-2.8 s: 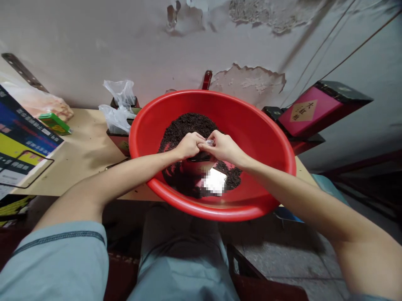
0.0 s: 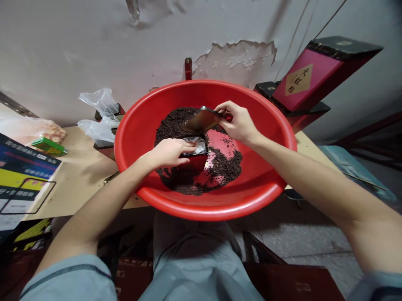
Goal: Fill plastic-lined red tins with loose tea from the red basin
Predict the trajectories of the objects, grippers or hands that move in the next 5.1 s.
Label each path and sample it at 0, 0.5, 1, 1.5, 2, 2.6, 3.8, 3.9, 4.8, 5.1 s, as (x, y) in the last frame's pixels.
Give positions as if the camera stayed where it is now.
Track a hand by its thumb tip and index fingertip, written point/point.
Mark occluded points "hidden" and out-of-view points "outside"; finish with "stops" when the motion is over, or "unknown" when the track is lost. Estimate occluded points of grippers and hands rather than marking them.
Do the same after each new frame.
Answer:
red tea tin: (192, 165) (191, 162) (189, 164) (189, 164) (189, 164) (190, 161) outside outside (315, 134) (315, 134)
black and gold tin lid: (202, 121) (191, 140) (190, 145) (187, 147) (187, 147) (188, 144) outside outside (335, 123) (335, 123)
left hand: (188, 159)/(197, 150) (185, 163)/(191, 157) (167, 158)/(170, 156) (182, 154)/(182, 136) (181, 166)/(180, 135) (180, 163)/(177, 131) outside outside (286, 130)/(302, 122) (191, 145)/(193, 139)
right hand: (215, 118)/(215, 113) (198, 148)/(198, 142) (202, 157)/(184, 140) (192, 161)/(182, 135) (189, 159)/(183, 135) (196, 159)/(184, 134) unknown

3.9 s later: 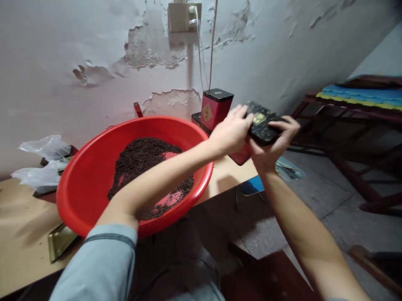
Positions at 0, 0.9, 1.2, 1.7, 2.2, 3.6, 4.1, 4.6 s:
red tea tin: (246, 147) (228, 145) stops
black and gold tin lid: (262, 123) (238, 136) stops
left hand: (242, 129)/(252, 117) (208, 146)/(217, 139) (138, 172)/(142, 166) (152, 224)/(150, 224) (153, 222)/(152, 228) (124, 175)/(126, 171) (125, 176)/(129, 170) (134, 173)/(132, 170)
right hand: (250, 133)/(266, 123) (233, 136)/(244, 123) (167, 162)/(167, 158) (176, 183)/(177, 177) unknown

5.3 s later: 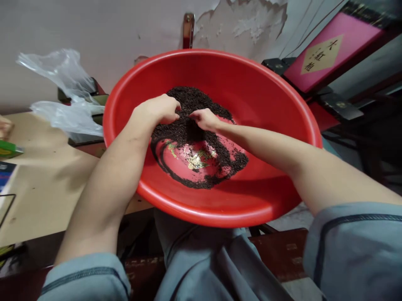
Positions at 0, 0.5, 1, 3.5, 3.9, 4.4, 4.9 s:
red tea tin: (90, 145) (90, 145) (78, 154) (208, 154) (211, 162) stops
clear plastic liner bag: (70, 119) (77, 125) (38, 125) (193, 123) (193, 146) (211, 134) (207, 139)
left hand: (177, 118)/(177, 113) (67, 134)/(64, 120) (49, 154)/(4, 122) (164, 118)/(165, 119) (190, 139)/(182, 129) (186, 127)/(189, 127) (180, 147)/(181, 135)
right hand: (196, 119)/(189, 118) (91, 118)/(91, 118) (78, 142)/(73, 139) (226, 140)/(215, 143) (205, 145)/(195, 141) (222, 133)/(223, 141) (218, 121)/(219, 131)

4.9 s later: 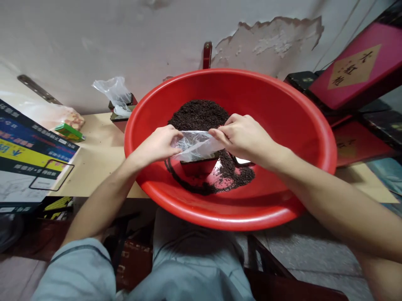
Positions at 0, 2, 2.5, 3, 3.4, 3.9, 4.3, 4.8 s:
clear plastic liner bag: (197, 145) (197, 150) (198, 146) (190, 154) stops
right hand: (210, 130)/(217, 140) (217, 156)/(211, 150) (206, 162)/(204, 123) (226, 137)/(220, 116) (223, 169)/(233, 169) (201, 154)/(211, 154) (192, 141)/(188, 131) (193, 134)/(187, 124)

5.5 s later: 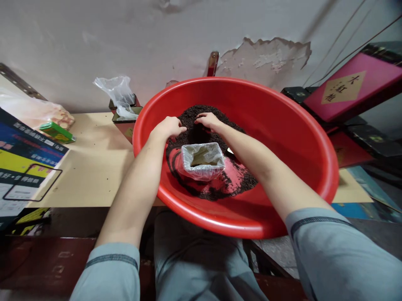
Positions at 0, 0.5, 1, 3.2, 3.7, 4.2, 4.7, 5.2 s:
handful of dark loose tea: hidden hidden hidden hidden hidden hidden (199, 125) (208, 120)
left hand: (185, 131)/(182, 131) (185, 135)/(183, 134) (186, 137)/(185, 133) (186, 149)/(183, 143) (187, 146)/(184, 142) (184, 143)/(180, 138) (184, 144)/(180, 141) (185, 147)/(181, 142)
right hand: (195, 123)/(195, 119) (193, 124)/(196, 118) (194, 125)/(196, 123) (198, 162)/(195, 168) (192, 153)/(197, 151) (195, 138)/(196, 127) (196, 125)/(196, 122) (198, 122)/(197, 119)

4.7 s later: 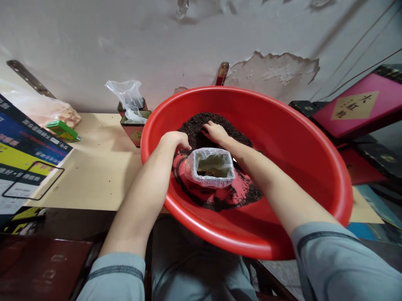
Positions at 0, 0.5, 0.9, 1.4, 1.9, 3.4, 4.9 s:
handful of dark loose tea: (206, 132) (217, 128) (212, 154) hidden hidden hidden hidden
handful of dark loose tea: hidden hidden hidden hidden hidden (202, 137) (213, 149)
right hand: (203, 131)/(203, 129) (208, 130)/(205, 126) (202, 158)/(199, 153) (204, 131)/(203, 126) (191, 139)/(195, 127) (196, 140)/(197, 131) (203, 156)/(200, 146)

